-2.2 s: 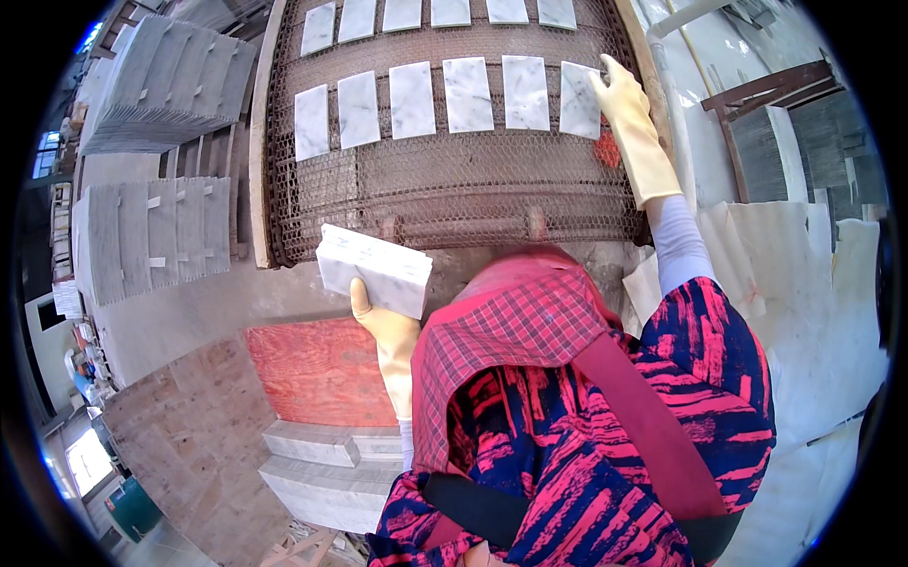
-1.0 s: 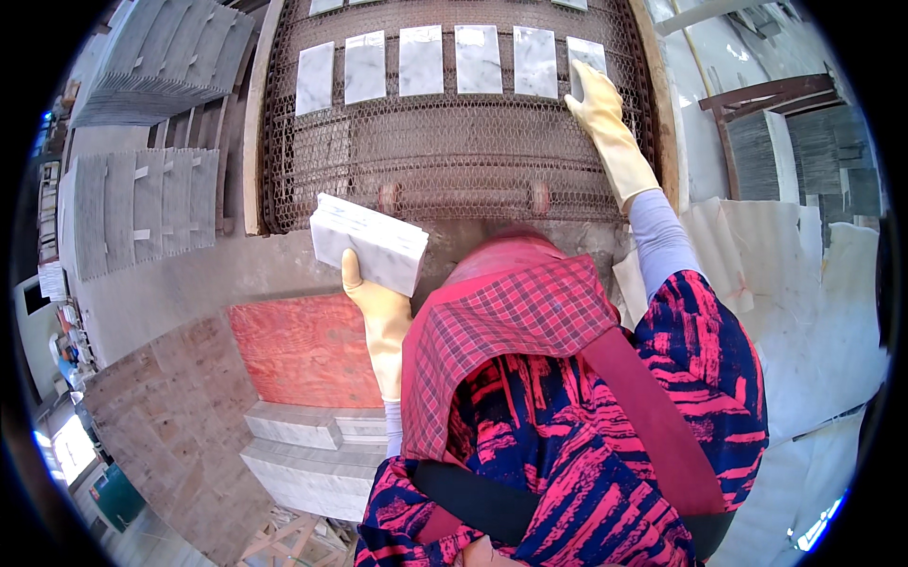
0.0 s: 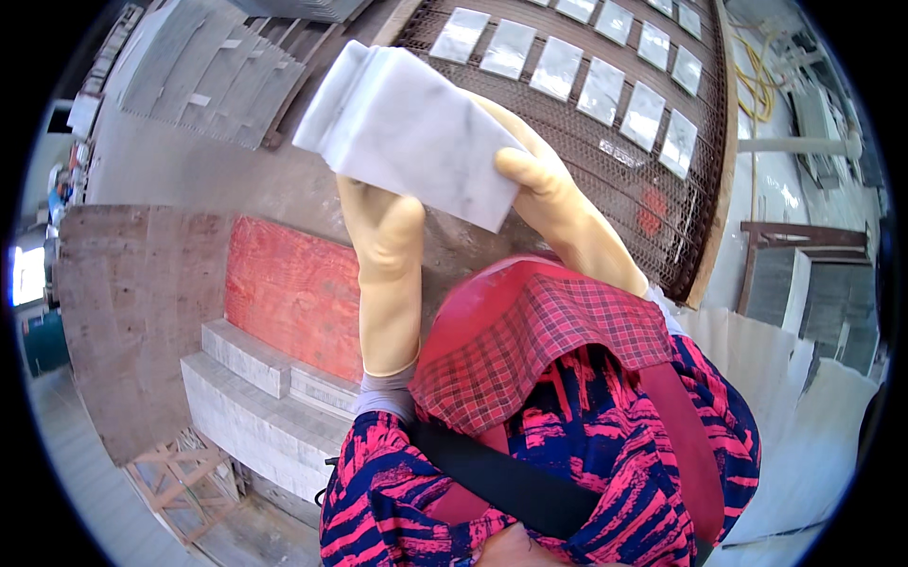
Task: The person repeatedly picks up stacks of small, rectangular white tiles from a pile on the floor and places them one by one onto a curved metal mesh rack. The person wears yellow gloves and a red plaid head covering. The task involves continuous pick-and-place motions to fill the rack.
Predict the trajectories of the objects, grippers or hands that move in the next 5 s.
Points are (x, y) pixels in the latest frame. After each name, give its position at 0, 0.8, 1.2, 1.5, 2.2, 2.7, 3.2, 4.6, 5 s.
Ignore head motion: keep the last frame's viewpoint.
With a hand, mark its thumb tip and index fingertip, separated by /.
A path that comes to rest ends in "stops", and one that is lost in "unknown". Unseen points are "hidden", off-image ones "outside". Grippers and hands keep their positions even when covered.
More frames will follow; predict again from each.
stack of white marble tiles: (409, 135) (415, 190) (414, 218) (390, 245) (380, 256) (410, 227) (422, 258) (398, 256) (417, 235)
white marble tile: hidden hidden hidden (441, 202) (440, 110) stops
white marble tile: hidden hidden hidden hidden hidden hidden (429, 225) (491, 126) (489, 127)
left hand: (408, 198)/(366, 107) (402, 183)/(417, 157) (391, 206)/(416, 180) (347, 247)/(392, 200) (358, 246)/(381, 224) (408, 217)/(407, 190) (399, 240)/(432, 203) (382, 249)/(419, 222) (411, 224)/(429, 202)
right hand: (504, 157)/(442, 102) (440, 235)/(446, 158) (442, 246)/(439, 181) (455, 192)/(455, 196) (438, 174)/(441, 148) (430, 261)/(422, 183) (446, 242)/(430, 211) (499, 128)/(497, 130) (469, 191)/(475, 173)

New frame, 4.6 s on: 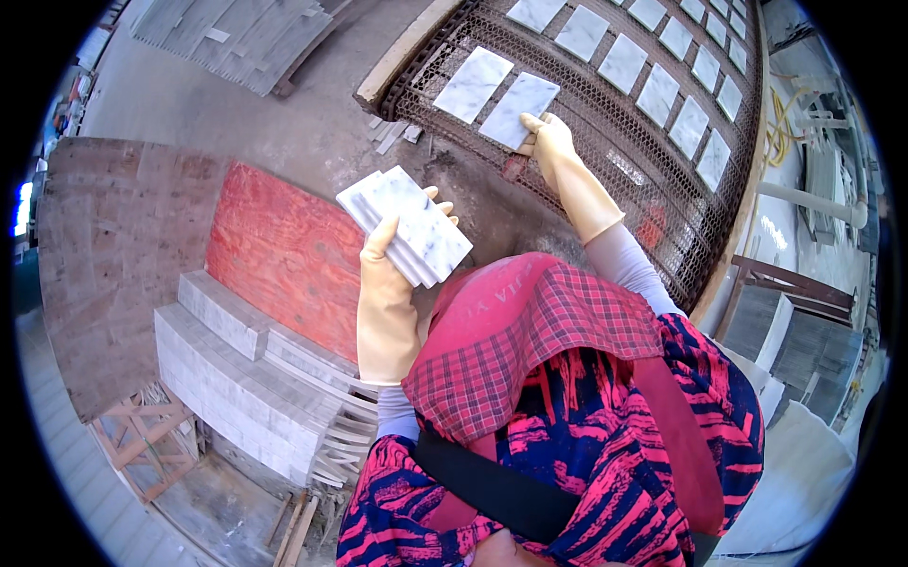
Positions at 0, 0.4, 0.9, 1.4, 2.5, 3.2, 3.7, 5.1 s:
stack of white marble tiles: (404, 225) (426, 207) (452, 208) (405, 192) hidden hidden hidden hidden
white marble tile: hidden hidden (494, 204) (553, 135) (550, 125) stops
white marble tile: hidden hidden hidden hidden (427, 189) (576, 187) (621, 195) (660, 145)
left hand: (390, 215)/(430, 194) (424, 194)/(443, 176) (465, 209)/(477, 175) (396, 190)/(413, 151) (428, 163)/(443, 151) (494, 172)/(508, 162) (481, 179)/(495, 171) (370, 418)/(357, 405)
right hand: (524, 114)/(520, 115) (488, 170)/(493, 154) (492, 208)/(481, 204) (558, 139)/(551, 141) (595, 167)/(598, 168) (590, 194)/(588, 190) (630, 200)/(628, 200) (381, 155)/(371, 147)

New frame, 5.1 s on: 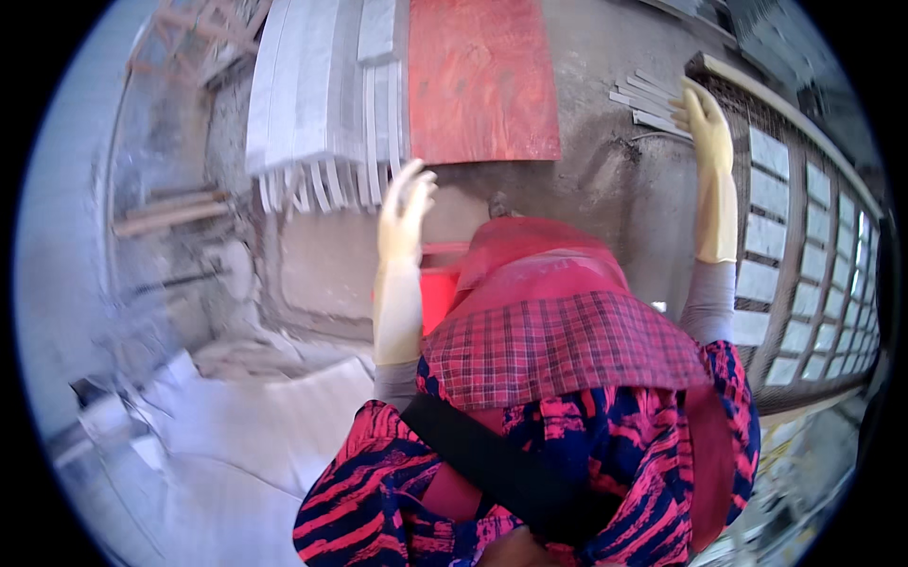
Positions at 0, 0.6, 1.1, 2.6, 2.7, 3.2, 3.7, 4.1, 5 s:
stack of white marble tiles: hidden hidden hidden (370, 59) (364, 60) (361, 58) (413, 135) (450, 99) (370, 42)
left hand: (420, 186)/(417, 166) (375, 235)/(378, 227) (345, 130)/(344, 130) (326, 76)/(315, 62) (326, 77)/(314, 63) (311, 88)/(300, 74) (324, 77)/(312, 63) (366, 66)/(362, 71) (351, 48)/(389, 31)
right hand: (686, 93)/(679, 81) (516, 156)/(512, 152) (471, 111)/(480, 113) (375, 71)/(389, 54) (372, 71)/(381, 51) (366, 72)/(369, 48) (404, 128)/(425, 132) (440, 90)/(462, 97) (365, 30)/(384, 18)

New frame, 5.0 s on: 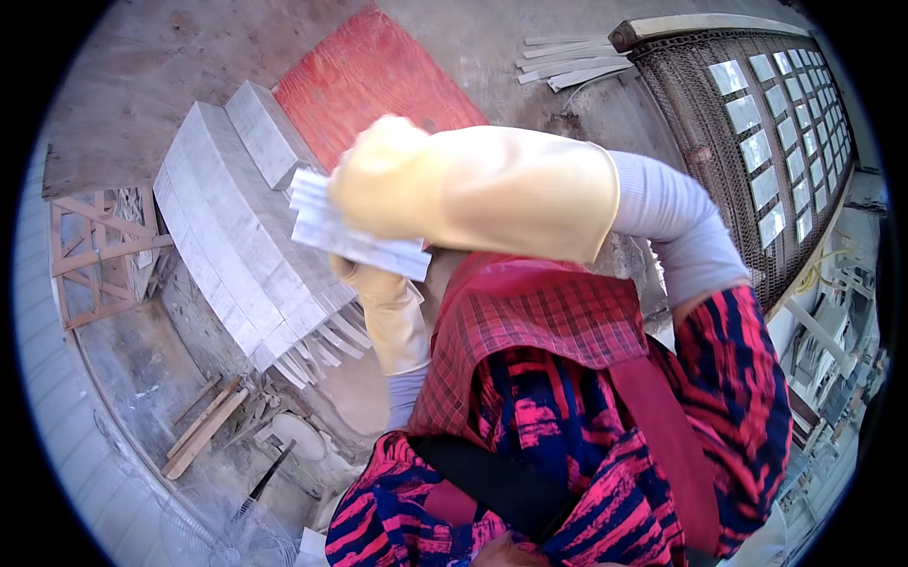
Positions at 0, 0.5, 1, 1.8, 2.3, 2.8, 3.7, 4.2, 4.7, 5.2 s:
stack of white marble tiles: (355, 231) (385, 254) (370, 230) (474, 106) (572, 121) (583, 142) (584, 106) (644, 124) (636, 138) (642, 172)
white marble tile: hidden hidden hidden hidden hidden (653, 129) (719, 205) stops
left hand: (332, 241)/(352, 193) (384, 256)/(382, 186) (335, 209)/(324, 145) (425, 83)/(478, 68) (536, 83)/(577, 116) (571, 113)/(580, 121) (553, 89)/(561, 64) (678, 142)/(688, 99) (646, 122)/(642, 117) (655, 136)/(664, 150)
right hand: (358, 238)/(356, 201) (345, 253)/(348, 217) (322, 251)/(335, 223) (505, 102)/(504, 106) (611, 124)/(589, 130) (648, 149)/(627, 152) (626, 189)/(606, 144) (668, 198)/(605, 163) (626, 195)/(666, 149) (691, 230)/(686, 217)

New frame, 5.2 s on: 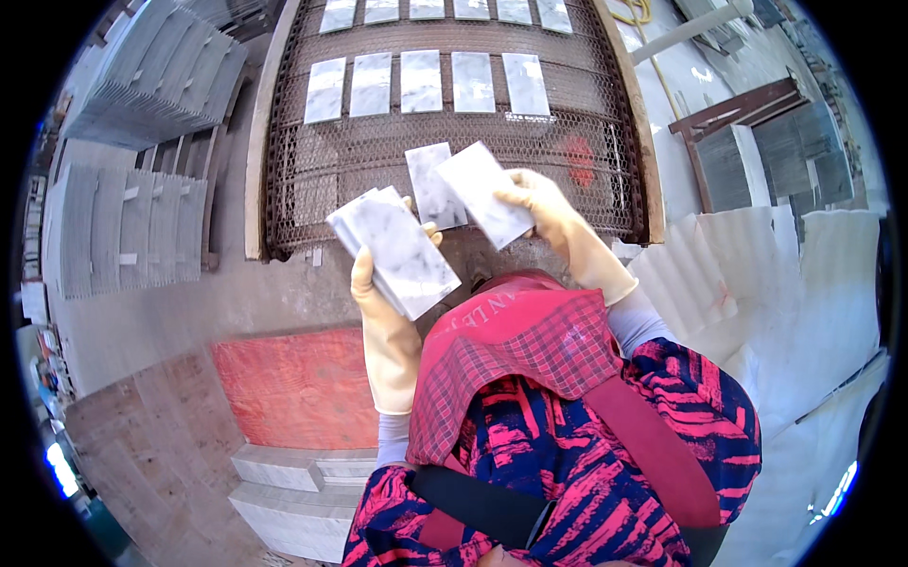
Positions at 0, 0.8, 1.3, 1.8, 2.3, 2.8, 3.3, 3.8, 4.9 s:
stack of white marble tiles: (396, 251) (396, 294) (389, 278) (383, 335) (335, 361) (357, 319) (332, 317) (335, 345) hidden
white marble tile: (487, 194) (580, 100) (588, 112) stops
white marble tile: hidden hidden hidden (389, 303) (344, 201) (337, 207) stops
white marble tile: hidden hidden hidden hidden hidden hidden (363, 309) (400, 197) (403, 203)
left hand: (357, 247)/(399, 205) (364, 287)/(391, 257) (393, 270)/(364, 249) (357, 327)/(382, 289) (307, 373)/(313, 324) (343, 321)/(329, 292) (332, 323)/(327, 284) (316, 353)/(310, 316) (362, 269)/(361, 248)
right hand: (495, 188)/(491, 176) (573, 126)/(581, 112) (426, 316)/(411, 250) (418, 307)/(406, 284) (358, 205)/(355, 204) (360, 309)/(369, 296) (376, 265)/(391, 262) (413, 175)/(425, 178) (532, 183)/(533, 187)

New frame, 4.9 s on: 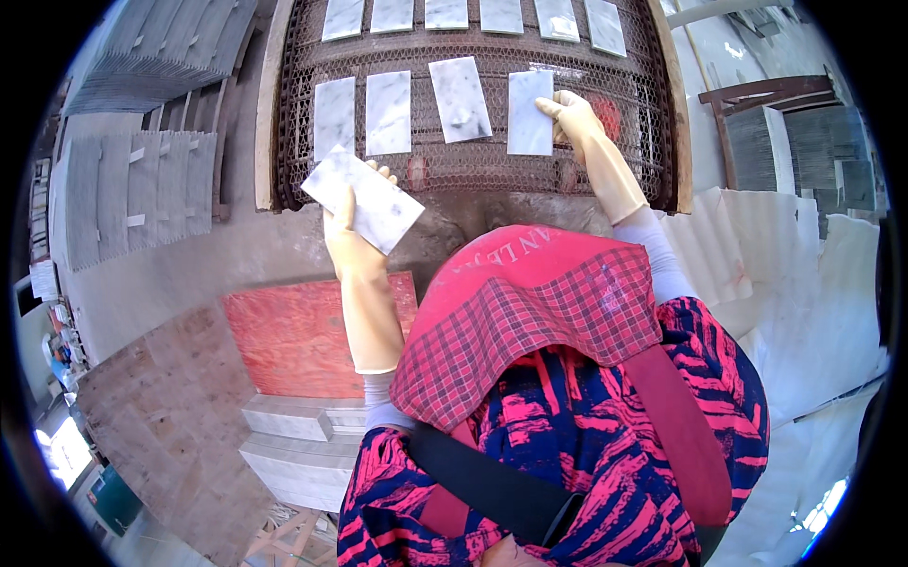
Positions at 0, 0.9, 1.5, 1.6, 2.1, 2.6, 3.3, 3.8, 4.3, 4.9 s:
white marble tile: (460, 99) (434, 98) (449, 103) (469, 115) (485, 118) (412, 105) (411, 110) (409, 121) stops
white marble tile: (531, 113) (538, 89) (538, 89) (538, 89) (538, 89) (538, 89) (538, 89) (506, 107) (498, 108) (475, 111)
white marble tile: (363, 200) (562, 112) (578, 105) stops
white marble tile: hidden hidden hidden hidden (522, 127) (594, 161) (599, 145) (591, 151) (588, 153) (575, 151)
left hand: (346, 185)/(348, 166) (461, 108)/(423, 81) (475, 122)/(439, 85) (486, 139)/(454, 101) (502, 150)/(484, 122) (435, 122)/(416, 97) (443, 131)/(420, 103) (514, 134)/(496, 92) (512, 135)/(490, 90) (489, 135)/(474, 94)
right hand: (537, 100)/(538, 106) (569, 123)/(568, 124) (505, 114)/(486, 112) (490, 110)/(459, 115) (500, 120)/(483, 118) (609, 131)/(592, 132) (602, 130)/(619, 112) (594, 135)/(607, 117) (590, 135)/(604, 118) (581, 134)/(593, 119)

